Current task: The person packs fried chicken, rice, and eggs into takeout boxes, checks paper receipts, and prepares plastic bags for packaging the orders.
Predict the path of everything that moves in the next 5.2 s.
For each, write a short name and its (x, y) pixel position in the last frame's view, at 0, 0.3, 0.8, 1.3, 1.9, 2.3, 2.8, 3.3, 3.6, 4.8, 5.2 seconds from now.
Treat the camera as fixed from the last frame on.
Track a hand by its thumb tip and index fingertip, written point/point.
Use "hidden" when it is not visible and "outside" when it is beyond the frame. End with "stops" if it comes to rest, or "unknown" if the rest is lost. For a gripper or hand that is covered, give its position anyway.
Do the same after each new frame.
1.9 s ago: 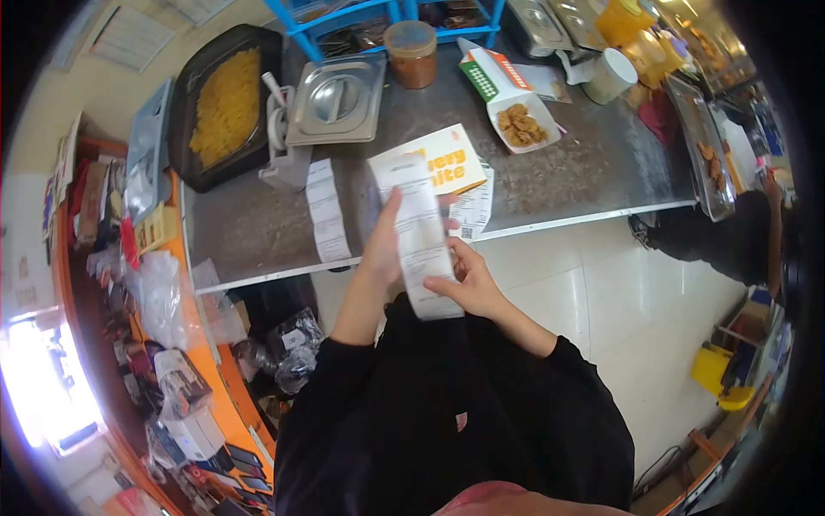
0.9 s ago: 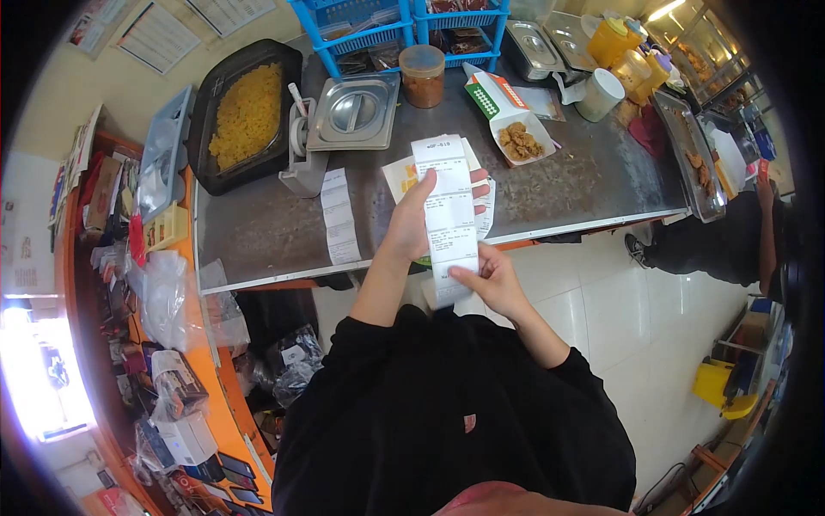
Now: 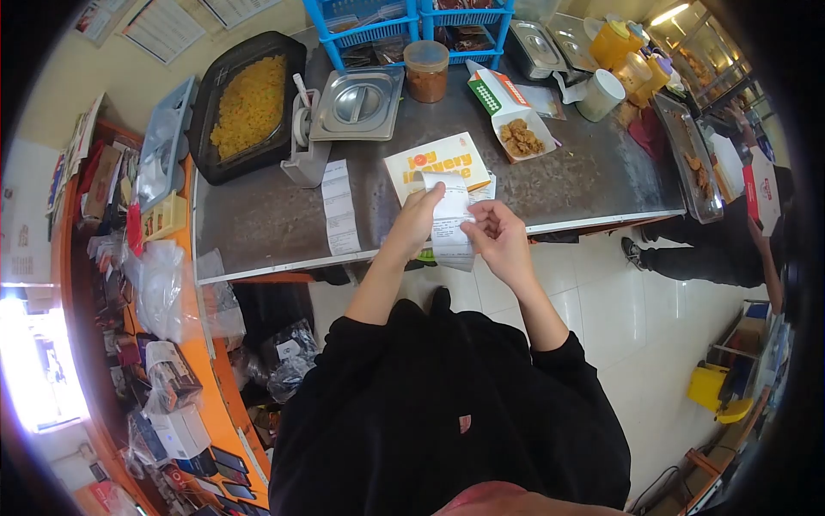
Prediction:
long white paper receipt: (450, 224) (440, 238) (425, 253) (337, 205) (438, 231) (435, 231) (435, 229) (426, 209) (424, 196) (384, 200) (396, 162)
small torn receipt slip: hidden hidden hidden hidden hidden hidden hidden hidden hidden (527, 189) (539, 178)
left hand: (440, 183)/(457, 192) (435, 218)/(442, 220) (426, 236)/(427, 231) (337, 218)/(323, 209) (420, 232)/(416, 232) (420, 230)/(418, 231) (415, 222)/(420, 213) (404, 185)/(415, 184) (424, 193)/(426, 180) (354, 153)/(366, 154) (368, 107)/(377, 103)
right hand: (466, 226)/(471, 221) (458, 248)/(464, 242) (446, 255)/(448, 252) (480, 217)/(487, 208) (448, 200)/(458, 186) (450, 191)/(458, 169) (464, 195)/(467, 171) (441, 218)/(453, 191) (448, 207)/(448, 183) (526, 195)/(539, 197) (416, 186)/(419, 192)

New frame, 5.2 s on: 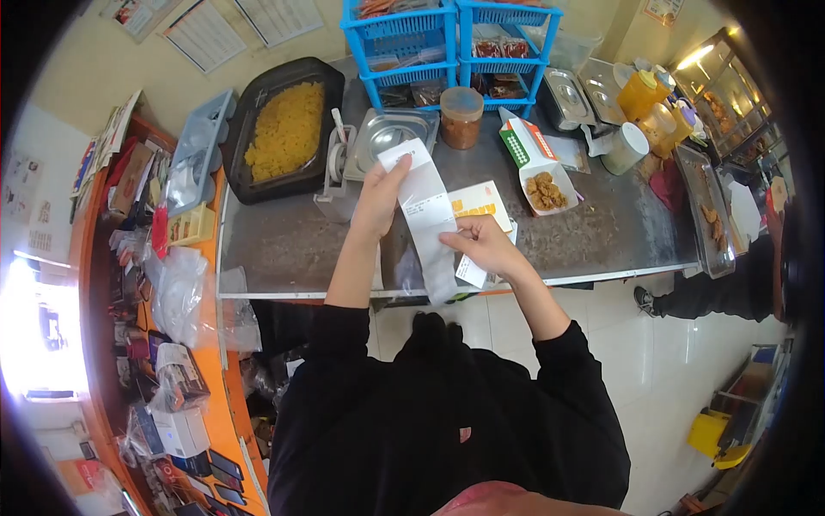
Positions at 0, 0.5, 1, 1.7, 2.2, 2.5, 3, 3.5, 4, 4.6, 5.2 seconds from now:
long white paper receipt: (427, 217) (422, 255) (477, 291) (525, 222) (534, 245) (520, 233) (501, 228) (493, 239) (499, 236) stops
small fried chicken takeout box: (541, 177) (541, 177) (543, 180) (547, 194) (543, 198) (540, 188) (537, 183) (538, 196) stops
small torn receipt slip: (559, 241) (570, 228) (579, 218) hidden hidden hidden (602, 194) (600, 209) (598, 224) (589, 231) (574, 228)
left hand: (405, 160)/(414, 156) (416, 221)/(420, 214) (502, 221)/(506, 211) (534, 173)/(529, 158) (532, 177)/(520, 183) (531, 157)/(512, 166) (524, 156)/(527, 146) (518, 168)/(522, 175) (543, 179)/(530, 180) stops
right hand: (443, 241)/(446, 247) (468, 256)/(474, 255) (575, 180)/(569, 187) (580, 193)/(580, 174) (578, 209)/(577, 190) (577, 197)/(577, 179) (586, 172)/(582, 161) (573, 205)/(574, 187) (586, 199)/(576, 197) (585, 192)/(569, 203) (573, 190)/(559, 205)

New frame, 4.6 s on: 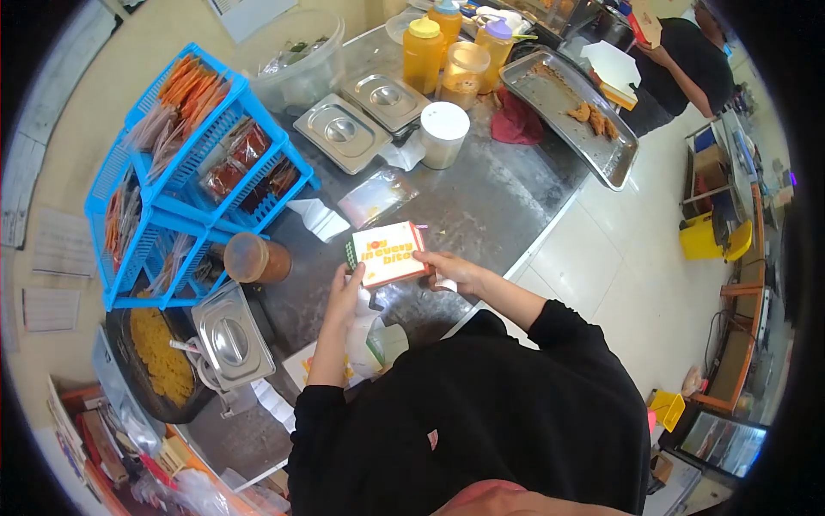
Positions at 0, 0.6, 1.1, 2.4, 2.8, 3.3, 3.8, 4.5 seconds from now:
small fried chicken takeout box: (389, 254) (385, 253) (381, 249) (347, 249) (349, 250) (348, 259) (338, 256) (293, 327)
small torn receipt slip: (446, 284) (433, 279) (432, 276) hidden hidden hidden (356, 270) hidden
left hand: (361, 265)/(360, 265) (362, 259)/(356, 263) (371, 257)/(356, 251) (370, 281)/(326, 246) (368, 281)/(327, 245) (334, 286)/(332, 257) (326, 269)/(345, 255) (286, 357)/(277, 333)
right hand: (416, 250)/(410, 266) (407, 244)/(404, 262) (399, 243)/(400, 246) (390, 283)/(374, 236) (391, 280)/(376, 236) (395, 278)/(367, 245) (359, 275)/(341, 242) (362, 259)/(368, 245)

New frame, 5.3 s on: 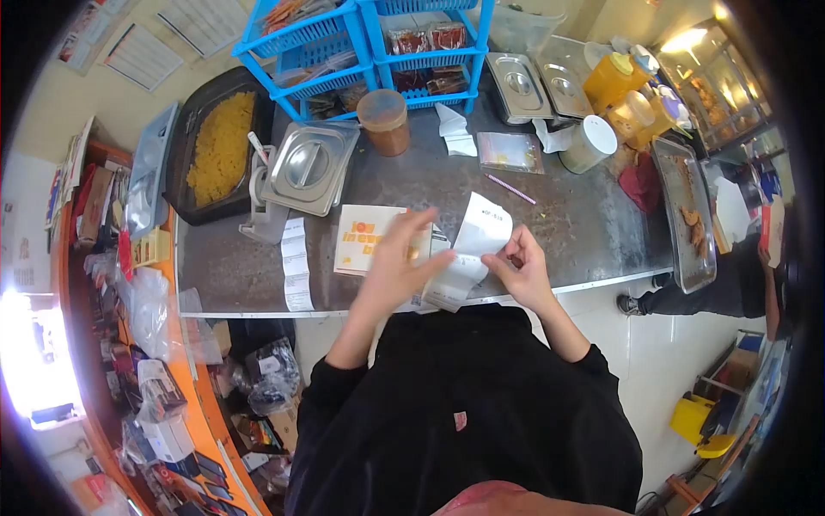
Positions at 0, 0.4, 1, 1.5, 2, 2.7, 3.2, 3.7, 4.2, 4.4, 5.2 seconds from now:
long white paper receipt: (469, 254) (417, 319) (377, 359) (414, 304) (420, 291) (474, 222) (466, 224) stops
short receipt with QR code: hidden hidden (436, 264) (436, 264) (434, 250) (538, 286) (472, 279) (440, 278) (442, 278) (435, 278) (290, 82)
torn order-number slip: hidden hidden (487, 336) (474, 298) (450, 288) (464, 324) (476, 361) (464, 258) (450, 263) (432, 263) (264, 36)
left hand: (438, 247)/(425, 221) (420, 371)/(422, 362) (368, 338)/(362, 324) (419, 294)/(403, 291) (409, 277)/(398, 289) (465, 132)/(460, 115) (457, 289)/(459, 280) (426, 292)/(420, 266) (434, 293)/(431, 271) (412, 282)/(412, 270) (258, 56)/(248, 38)
right hand: (486, 259)/(506, 253) (431, 362)/(430, 358) (501, 344)/(494, 338) (484, 287)/(473, 276) (436, 265)/(441, 268) (538, 325)/(545, 327) (463, 329)/(473, 329) (470, 283)/(493, 252) (453, 288)/(482, 269) (459, 288)/(490, 270) (276, 38)/(282, 24)

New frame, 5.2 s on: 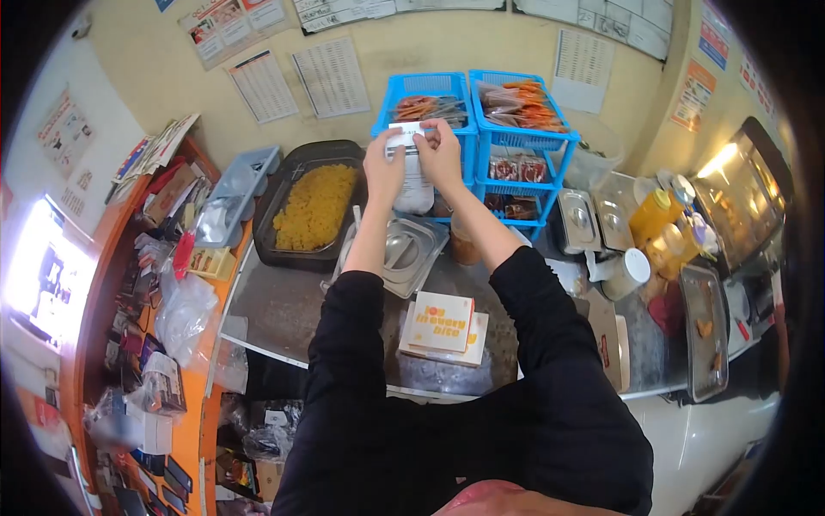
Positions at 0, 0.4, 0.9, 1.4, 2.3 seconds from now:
clear plastic bag: (231, 356) (231, 356) (231, 356) (226, 351) (311, 466)
left hand: (398, 146)/(395, 127) (394, 154)/(395, 132) (238, 278)/(222, 268) (218, 358)/(206, 349) (280, 461)/(306, 452)
right hand: (416, 137)/(423, 127) (412, 147)/(414, 131) (318, 214)/(321, 184) (225, 326)/(226, 313) (286, 468)/(295, 466)

